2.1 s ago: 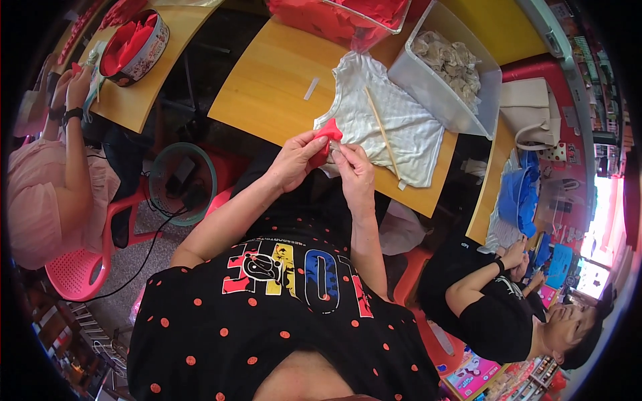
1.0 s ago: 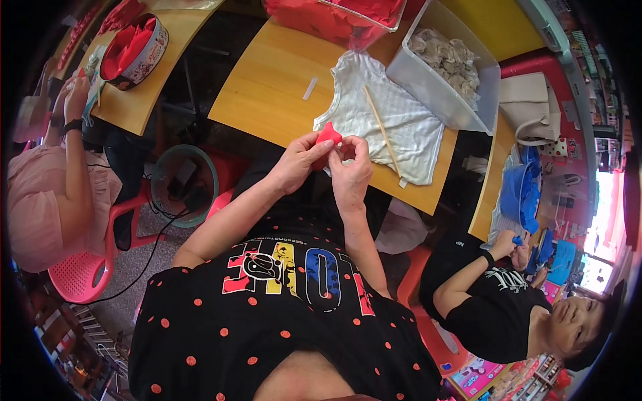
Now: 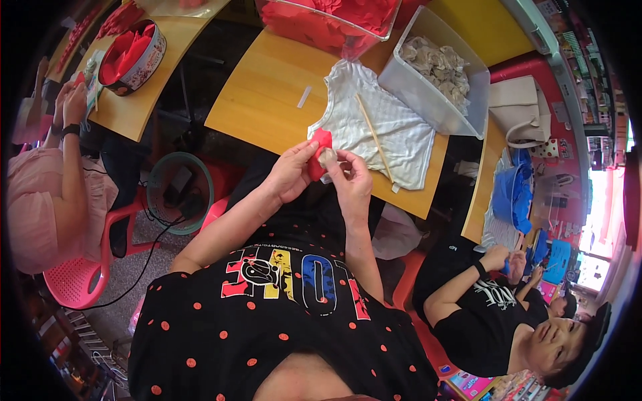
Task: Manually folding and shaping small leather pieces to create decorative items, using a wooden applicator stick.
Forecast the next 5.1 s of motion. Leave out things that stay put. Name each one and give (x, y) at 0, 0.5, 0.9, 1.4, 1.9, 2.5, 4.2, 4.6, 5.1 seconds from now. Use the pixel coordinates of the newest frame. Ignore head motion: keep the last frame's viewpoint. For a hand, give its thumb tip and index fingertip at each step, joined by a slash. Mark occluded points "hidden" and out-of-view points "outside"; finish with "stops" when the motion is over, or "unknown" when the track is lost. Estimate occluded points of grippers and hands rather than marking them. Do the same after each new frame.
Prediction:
red fabric pouch: (319, 150) (325, 150) (312, 134) (299, 138) (299, 136) (281, 141) (379, 180) (392, 189) (390, 188)
small beige filling sachet: (327, 157) (338, 155) (313, 127) (293, 136) (294, 139) (286, 136) hidden hidden hidden
left hand: (314, 143)/(327, 143) (326, 150)/(332, 142) (295, 125)/(297, 118) (288, 140)/(291, 124) (287, 143)/(293, 134) (274, 145)/(278, 131) (379, 184)/(387, 175) (397, 190)/(399, 180) (403, 169)/(403, 174)
right hand: (330, 161)/(336, 156) (339, 159)/(345, 145) (321, 147)/(329, 131) (312, 144)/(313, 137) (305, 143)/(307, 136) (300, 140)/(302, 135) (381, 189)/(378, 178) (398, 197)/(397, 187) (397, 195)/(397, 186)

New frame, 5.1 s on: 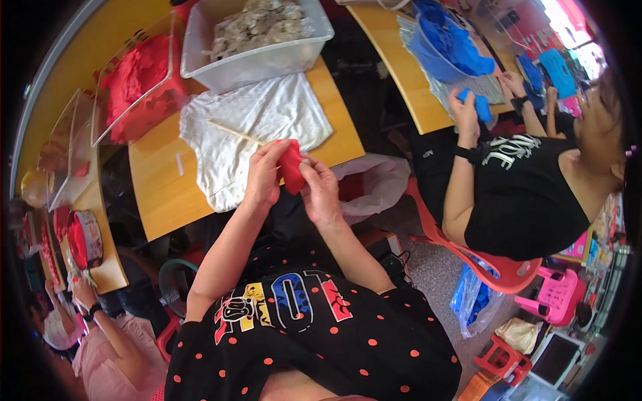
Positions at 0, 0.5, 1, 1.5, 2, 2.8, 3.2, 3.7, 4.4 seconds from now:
red fabric pouch: (291, 165) (290, 164) (347, 143) (332, 150) (338, 146) (329, 149) (276, 168) (265, 168) (213, 174)
left hand: (282, 141)/(291, 142) (284, 157)/(290, 154) (302, 173)/(312, 174) (303, 177)/(313, 180) (304, 179)/(313, 181) (298, 172)/(306, 168) (275, 168)/(279, 161) (266, 170)/(270, 161) (217, 171)/(222, 165)
right hand: (303, 164)/(299, 156) (303, 164)/(299, 156) (361, 149)/(361, 136) (347, 154)/(350, 141) (355, 149)/(355, 139) (343, 150)/(339, 142) (291, 172)/(292, 164) (279, 171)/(282, 164) (226, 192)/(227, 176)

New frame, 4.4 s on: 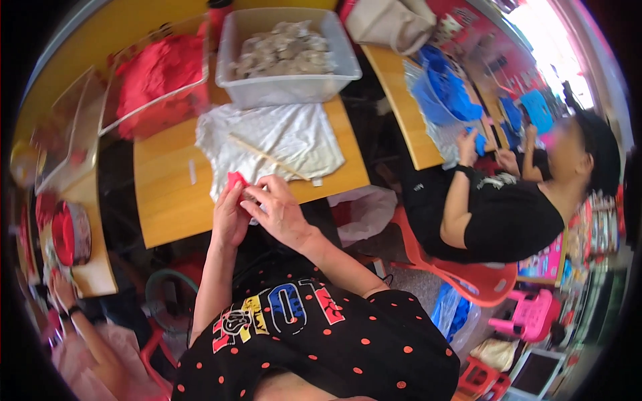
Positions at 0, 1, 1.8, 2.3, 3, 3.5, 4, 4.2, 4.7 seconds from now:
red fabric pouch: (237, 184) (227, 190) (224, 193) (238, 197) (218, 187) (209, 205) (198, 219) (205, 219) (212, 223)
small beige filling sachet: hidden hidden hidden (245, 192) (223, 178) (212, 203) hidden hidden hidden
left hand: (239, 182)/(244, 177) (230, 194)/(241, 186) (229, 196)/(236, 187) (232, 194)/(242, 183) (180, 220)/(181, 208) (205, 210)/(203, 201) (197, 222)/(196, 213) (204, 222)/(202, 211) (214, 224)/(212, 212)
right hand: (250, 204)/(253, 189) (239, 207)/(238, 189) (240, 215)/(240, 197) (249, 211)/(254, 192) (226, 187)/(224, 176) (219, 204)/(211, 195) (217, 217)/(221, 214) (222, 215)/(224, 212) (229, 231)/(228, 221)

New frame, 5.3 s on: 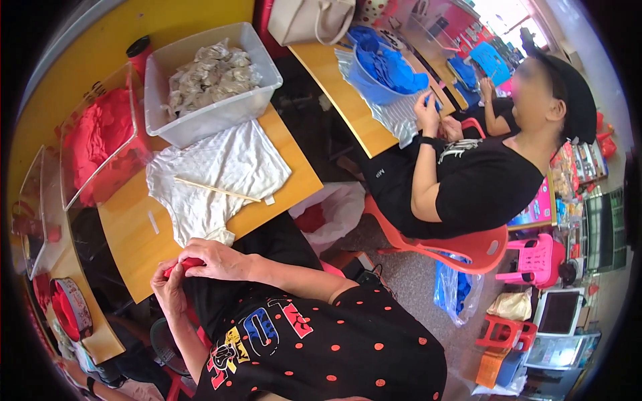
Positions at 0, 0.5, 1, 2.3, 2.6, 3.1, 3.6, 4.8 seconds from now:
red fabric pouch: (186, 266) (165, 267) (168, 234) (188, 275) (180, 263) (175, 263) stops
left hand: (177, 268)/(175, 262) (145, 285)/(144, 262) (167, 252)/(170, 240) (166, 256)/(172, 260) (168, 260)/(175, 251) (168, 262)/(172, 250) (169, 262)/(171, 250) (163, 254)/(167, 246)
right hand: (190, 277)/(184, 261) (173, 270)/(162, 256) (174, 229)/(172, 219) (186, 271)/(186, 263) (182, 261)/(182, 252) (186, 269)/(181, 257) (186, 265)/(180, 252) (187, 263)/(183, 254)

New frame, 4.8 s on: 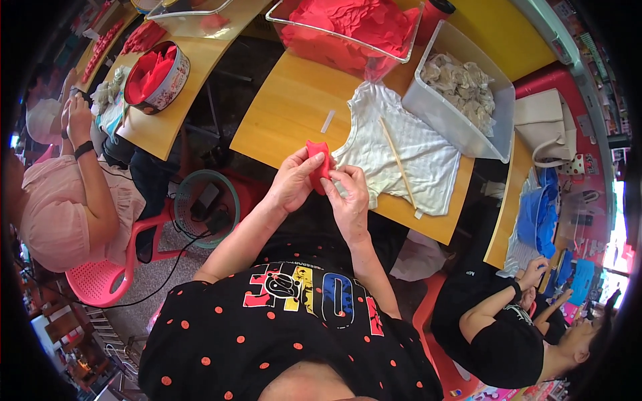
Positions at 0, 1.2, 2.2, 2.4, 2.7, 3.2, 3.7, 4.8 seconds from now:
red fabric pouch: (319, 164) (326, 187) (322, 169) (330, 163) (387, 155) (358, 171) (347, 178) (334, 190)
left hand: (320, 154)/(327, 152) (338, 189)/(335, 190) (319, 160)/(331, 158) (317, 155)/(334, 152) (316, 162)/(335, 160) (330, 162)/(338, 152) (346, 180)/(345, 178) (334, 171)/(341, 173)
right hand: (327, 181)/(333, 173) (340, 170)/(338, 169) (339, 179)/(336, 173) (338, 180)/(339, 173) (403, 171)/(402, 167) (374, 176)/(377, 170) (347, 187)/(354, 177) (355, 182)/(353, 180)

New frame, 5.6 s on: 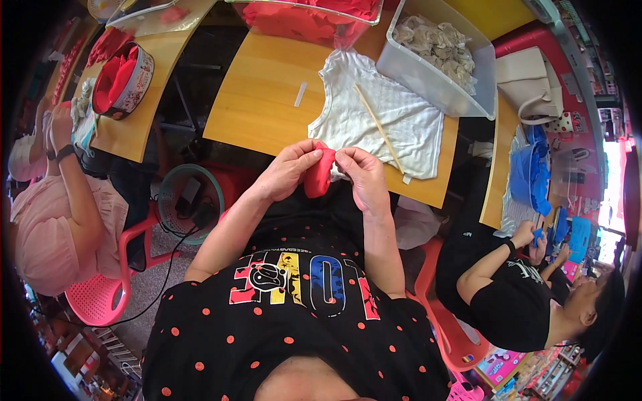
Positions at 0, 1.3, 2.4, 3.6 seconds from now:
red fabric pouch: (319, 170) (314, 169) (322, 155) (374, 163)
left hand: (319, 149)/(329, 152) (314, 142)/(317, 143) (316, 143)/(317, 132) (365, 151)/(365, 145)
right hand: (341, 154)/(335, 156) (330, 144)/(322, 147) (337, 152)/(333, 145) (390, 167)/(384, 154)

